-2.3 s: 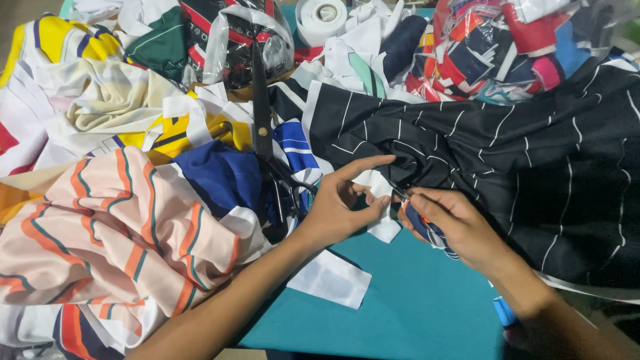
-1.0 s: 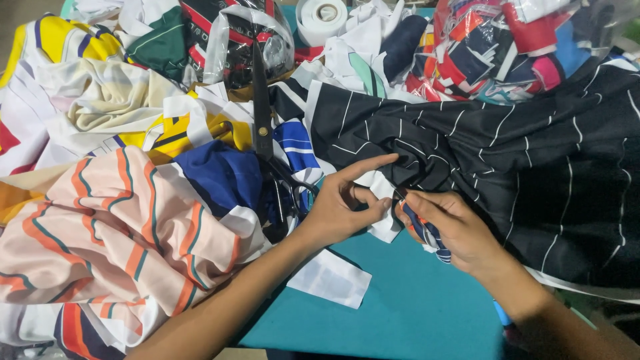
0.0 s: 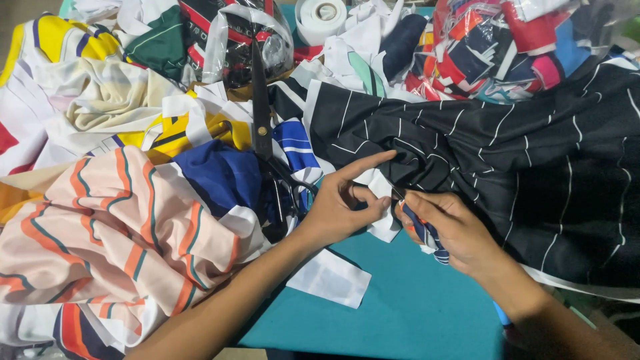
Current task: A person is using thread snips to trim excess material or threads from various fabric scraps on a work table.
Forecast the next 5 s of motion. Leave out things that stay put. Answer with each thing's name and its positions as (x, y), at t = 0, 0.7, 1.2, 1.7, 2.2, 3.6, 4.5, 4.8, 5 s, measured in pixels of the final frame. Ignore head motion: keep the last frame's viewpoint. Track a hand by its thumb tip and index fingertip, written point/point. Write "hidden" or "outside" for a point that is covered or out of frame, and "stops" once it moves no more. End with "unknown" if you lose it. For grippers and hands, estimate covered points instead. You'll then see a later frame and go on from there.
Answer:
thread snips with fabric-wrapped handle: (416, 219) (415, 218) (415, 217) (415, 215) (421, 208) (429, 207) stops
left hand: (388, 204)/(391, 152) (390, 205)/(394, 154) (387, 198)/(389, 151) (387, 181)/(379, 145) (378, 181)/(366, 147) (381, 188)/(360, 160) (383, 191)/(357, 169) stops
right hand: (404, 193)/(402, 224) (405, 195)/(393, 214) (406, 193)/(391, 209) (409, 188)/(403, 216) (407, 201)/(402, 182) stops

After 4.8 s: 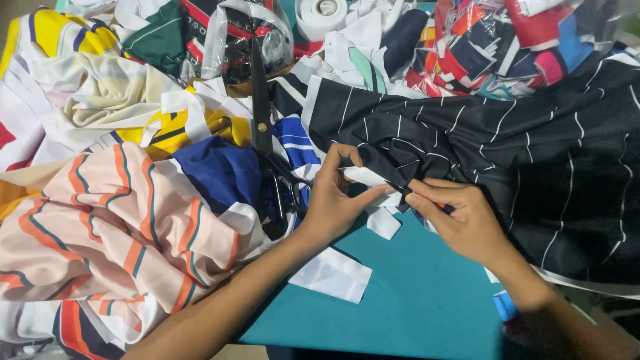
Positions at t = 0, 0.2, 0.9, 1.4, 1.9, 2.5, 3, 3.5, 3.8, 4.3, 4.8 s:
left hand: (385, 188)/(359, 166) (385, 189)/(359, 167) (387, 188)/(364, 164) (390, 191)/(365, 161) (383, 182)/(365, 153) (388, 182)/(380, 162) (386, 180)/(383, 162) (389, 182)/(381, 162) (385, 181)/(375, 164) (388, 183)/(371, 165) (388, 185)/(367, 166)

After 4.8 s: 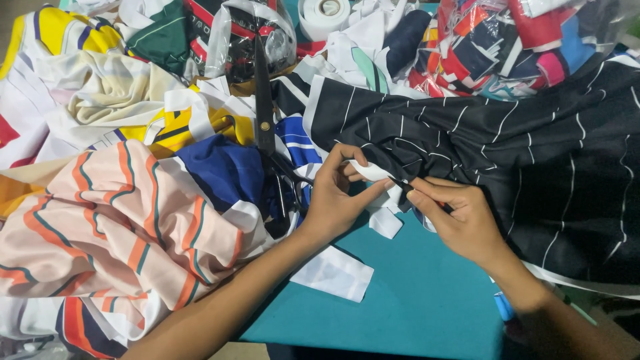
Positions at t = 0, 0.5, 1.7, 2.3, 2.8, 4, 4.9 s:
left hand: (390, 184)/(369, 166) (392, 185)/(370, 167) (394, 190)/(369, 171) (396, 190)/(370, 169) (390, 182)/(375, 155) (387, 178)/(386, 166) (397, 185)/(395, 160)

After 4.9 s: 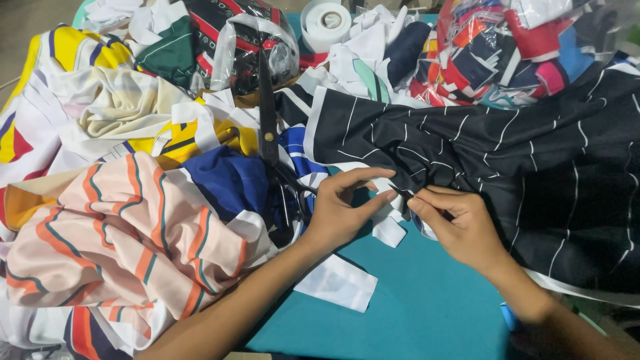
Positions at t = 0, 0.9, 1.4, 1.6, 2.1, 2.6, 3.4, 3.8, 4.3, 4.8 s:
left hand: (398, 194)/(396, 168) (398, 194)/(396, 170) (397, 198)/(395, 171) (398, 199)/(396, 172) (398, 202)/(397, 173) (400, 205)/(399, 176) (402, 208)/(402, 176) (401, 209)/(399, 166) stops

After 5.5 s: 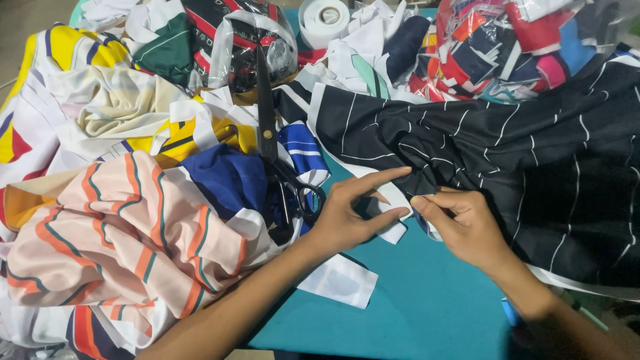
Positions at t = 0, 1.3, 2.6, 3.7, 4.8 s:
thread snips with fabric-wrapped handle: (439, 211) (439, 198) (431, 200) (430, 205) (432, 206)
left hand: (405, 213)/(408, 168) (392, 187)/(406, 156) (393, 196)/(387, 146) (390, 196)/(388, 145) (392, 199)/(392, 145)
right hand: (421, 201)/(408, 197) (410, 195)/(418, 178) (415, 204)/(409, 192) (413, 205)/(414, 204) (412, 204)/(412, 206)

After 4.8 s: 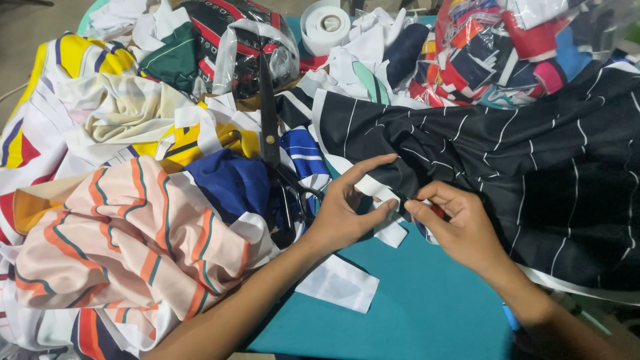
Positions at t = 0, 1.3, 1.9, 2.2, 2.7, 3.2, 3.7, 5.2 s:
left hand: (392, 202)/(391, 149) (397, 211)/(402, 162) (397, 213)/(402, 164) (398, 213)/(403, 164) (400, 214)/(405, 165) (400, 215)/(405, 168) (401, 215)/(406, 167) (395, 203)/(384, 152)

